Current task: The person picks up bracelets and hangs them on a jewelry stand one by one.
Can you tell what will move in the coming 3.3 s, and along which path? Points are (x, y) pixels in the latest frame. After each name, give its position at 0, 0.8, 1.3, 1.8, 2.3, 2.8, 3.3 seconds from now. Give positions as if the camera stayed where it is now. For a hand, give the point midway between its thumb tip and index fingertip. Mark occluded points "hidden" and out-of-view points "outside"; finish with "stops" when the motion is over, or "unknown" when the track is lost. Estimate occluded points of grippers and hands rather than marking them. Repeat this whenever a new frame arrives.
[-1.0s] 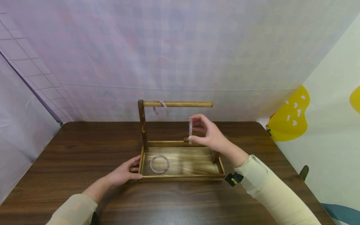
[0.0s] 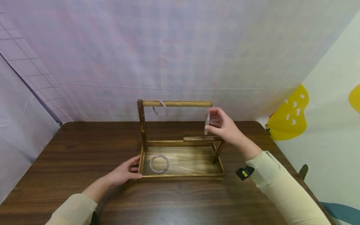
translucent pink bangle bracelet: (207, 123) (214, 117) (215, 112) (214, 107) (214, 103) (214, 102) (211, 102)
right hand: (211, 119) (218, 112) (218, 108) (218, 105) (217, 102) stops

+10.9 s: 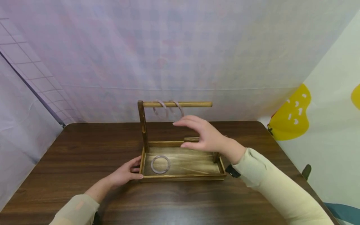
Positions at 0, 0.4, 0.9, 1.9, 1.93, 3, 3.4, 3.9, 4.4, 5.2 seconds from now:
right hand: (182, 133) (176, 144) (171, 151) (164, 158) (164, 158) (160, 161) (160, 162) (161, 163) (161, 159) (161, 157)

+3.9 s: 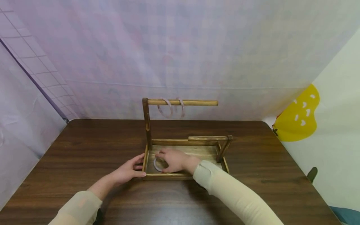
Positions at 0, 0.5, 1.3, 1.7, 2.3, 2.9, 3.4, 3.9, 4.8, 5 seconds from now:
pale lavender bangle bracelet: (162, 162) (160, 161) (161, 158) (162, 158) (162, 156) (163, 153) (166, 149) (171, 145) (181, 138) (184, 137)
right hand: (164, 162) (164, 158) (165, 156) (165, 156) (166, 155) (167, 151) (170, 148) (175, 144) (186, 136) (188, 136)

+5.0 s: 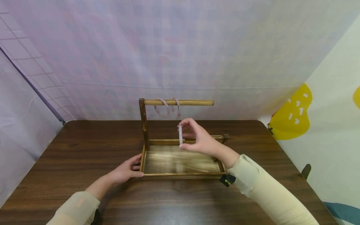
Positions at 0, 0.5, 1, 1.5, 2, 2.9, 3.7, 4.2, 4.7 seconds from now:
pale lavender bangle bracelet: (181, 136) (186, 134) (192, 132) (197, 129) (206, 125) (218, 119) (219, 111) (217, 107) (216, 104)
right hand: (185, 135) (189, 132) (194, 129) (200, 126) (210, 122) (222, 116) (222, 108) (220, 104) (218, 102)

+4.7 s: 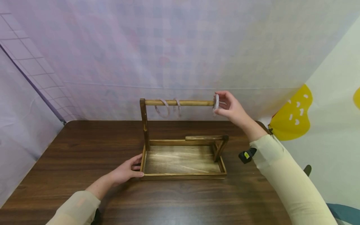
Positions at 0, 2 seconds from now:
pale lavender bangle bracelet: (216, 104) (207, 99)
right hand: (219, 102) (210, 99)

